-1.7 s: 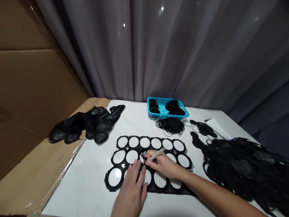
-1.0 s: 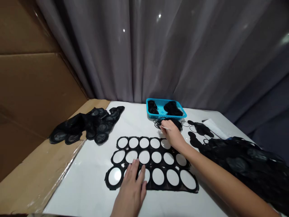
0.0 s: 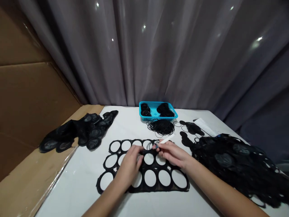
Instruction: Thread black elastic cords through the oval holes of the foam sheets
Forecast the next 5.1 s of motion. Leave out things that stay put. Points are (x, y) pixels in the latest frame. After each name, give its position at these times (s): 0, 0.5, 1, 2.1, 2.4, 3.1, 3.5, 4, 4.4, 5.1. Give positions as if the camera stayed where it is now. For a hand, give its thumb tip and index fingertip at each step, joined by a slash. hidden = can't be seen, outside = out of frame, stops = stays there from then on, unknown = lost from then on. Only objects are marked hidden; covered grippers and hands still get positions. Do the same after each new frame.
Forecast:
white pen-shaped craft tool: (166, 140) (159, 157) (161, 163) (175, 153) (174, 155) (171, 167) (198, 133) (200, 140) (200, 144) (190, 157)
bunch of black elastic loops: (153, 146) (151, 157) (151, 158) (162, 154) (162, 156) (161, 158) (181, 136) (183, 141) (184, 145) (176, 154)
left hand: (142, 157)/(146, 151) (146, 182)/(151, 167) (146, 183)/(151, 167) (160, 190)/(165, 173) (161, 186)/(162, 168) (157, 186)/(165, 169) (154, 192)/(165, 175) (182, 185)/(195, 180) (186, 185)/(195, 175) (174, 186)/(180, 172)
right hand: (157, 146)/(160, 146) (151, 162)/(156, 166) (151, 165)/(155, 169) (163, 158)/(169, 161) (164, 161)/(168, 163) (164, 159)/(164, 163) (183, 133)/(188, 137) (188, 139)/(191, 138) (186, 147)/(192, 149) (178, 160)/(182, 164)

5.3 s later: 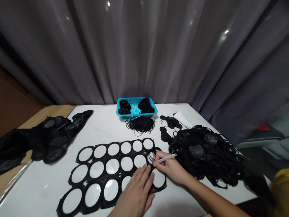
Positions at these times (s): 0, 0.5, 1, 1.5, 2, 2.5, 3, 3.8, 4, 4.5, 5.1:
white pen-shaped craft tool: (165, 159) (178, 131) (180, 147) (178, 173) (159, 187) (159, 188) (156, 208) (151, 158) (143, 183) (142, 192) (153, 144)
bunch of black elastic loops: (152, 156) (169, 130) (163, 150) (159, 172) (146, 182) (145, 182) (143, 184) (137, 170) (128, 184) (127, 192) (145, 148)
left hand: (152, 191)/(157, 174) (150, 197)/(159, 178) (145, 210)/(153, 197) outside/(156, 204) outside/(142, 199) outside/(144, 199) outside/(143, 199) outside/(128, 206) outside/(128, 206) outside/(128, 207) outside/(129, 207)
right hand: (155, 163)/(158, 167) (169, 131)/(171, 135) (168, 149)/(171, 147) (159, 177)/(166, 181) (147, 193)/(150, 198) (147, 193)/(150, 199) (148, 194)/(145, 192) (137, 168)/(145, 168) (129, 194)/(136, 197) (130, 200)/(134, 206) (143, 146)/(148, 151)

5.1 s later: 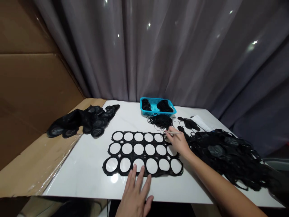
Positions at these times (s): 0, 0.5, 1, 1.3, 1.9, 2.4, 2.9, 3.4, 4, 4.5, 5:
white pen-shaped craft tool: (174, 133) (159, 141) (163, 136) (161, 148) (150, 165) (150, 164) (150, 173) (143, 140) (136, 163) (133, 181) (137, 159)
bunch of black elastic loops: (166, 135) (148, 149) (153, 140) (152, 152) (140, 162) (140, 162) (138, 160) (133, 151) (127, 161) (123, 167) (127, 160)
left hand: (146, 191)/(152, 175) (138, 191)/(137, 174) (137, 192)/(137, 175) (136, 192)/(137, 176) (136, 192)/(138, 176) (135, 192)/(138, 176) (133, 191)/(138, 176) (127, 191)/(127, 175) (122, 193)/(125, 177) (124, 193)/(125, 178) (128, 193)/(125, 177)
right hand: (165, 133)/(168, 138) (150, 148)/(155, 148) (155, 144)/(161, 143) (153, 157)/(159, 155) (141, 172)/(144, 176) (141, 171)/(143, 175) (145, 162)/(145, 166) (132, 147)/(139, 147) (126, 171)/(131, 174) (130, 168)/(129, 173) (128, 168)/(133, 170)

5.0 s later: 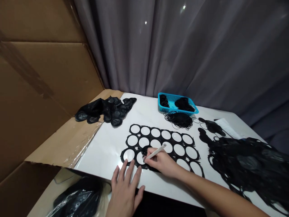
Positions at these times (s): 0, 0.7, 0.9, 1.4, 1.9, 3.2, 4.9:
white pen-shaped craft tool: (155, 153) (153, 169) (156, 153) (154, 156) (153, 146) (160, 182) (162, 130)
bunch of black elastic loops: (145, 152) (144, 155) (146, 153) (145, 154) (147, 137) (142, 195) (155, 139)
left hand: (145, 182)/(142, 167) (139, 181)/(143, 168) (139, 182)/(143, 168) (140, 181)/(143, 168) (138, 180)/(143, 168) (141, 187)/(147, 170) (125, 164)/(127, 158)
right hand: (145, 159)/(151, 162) (144, 165)/(146, 169) (145, 161)/(148, 164) (144, 163)/(147, 166) (151, 145)/(148, 147) (160, 212)/(159, 198) (155, 137)/(159, 137)

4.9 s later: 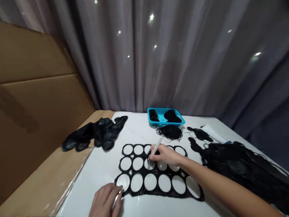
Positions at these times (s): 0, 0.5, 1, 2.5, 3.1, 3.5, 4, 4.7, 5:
white pen-shaped craft tool: (156, 148) (181, 120) (185, 119) (220, 193) (222, 177) (214, 178) (218, 182) (203, 163) (198, 182)
bunch of black elastic loops: (150, 159) (175, 128) (176, 127) hidden hidden hidden hidden hidden hidden
right hand: (150, 156)/(154, 155) (172, 126)/(175, 125) (176, 125)/(179, 125) (204, 188)/(207, 193) (203, 169)/(203, 174) (197, 175)/(199, 180) (200, 174)/(202, 178) (192, 163)/(194, 167) (193, 166)/(186, 163)

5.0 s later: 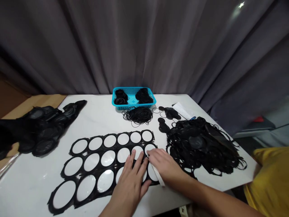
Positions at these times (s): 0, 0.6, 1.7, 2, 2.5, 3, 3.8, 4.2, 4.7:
white pen-shaped craft tool: (157, 173) (156, 133) (160, 117) (144, 134) (143, 137) (140, 151) (148, 151) (148, 158) (147, 159)
few thin black elastic loops: (148, 152) (146, 137) (149, 125) (134, 138) (133, 139) (133, 139) (136, 155) stops
left hand: (149, 178)/(149, 159) (146, 166)/(147, 149) (137, 161)/(139, 146) (132, 162)/(133, 147) (133, 162)/(133, 148) (133, 162)/(134, 148) (131, 181)/(135, 166) (131, 181)/(135, 163) (130, 179)/(134, 162)
right hand: (154, 156)/(148, 155) (147, 138)/(148, 141) (148, 122)/(153, 124) (134, 140)/(137, 142) (135, 142)/(135, 144) (135, 150)/(132, 149) (136, 156)/(140, 158) (137, 161)/(140, 165) (137, 161)/(139, 166)

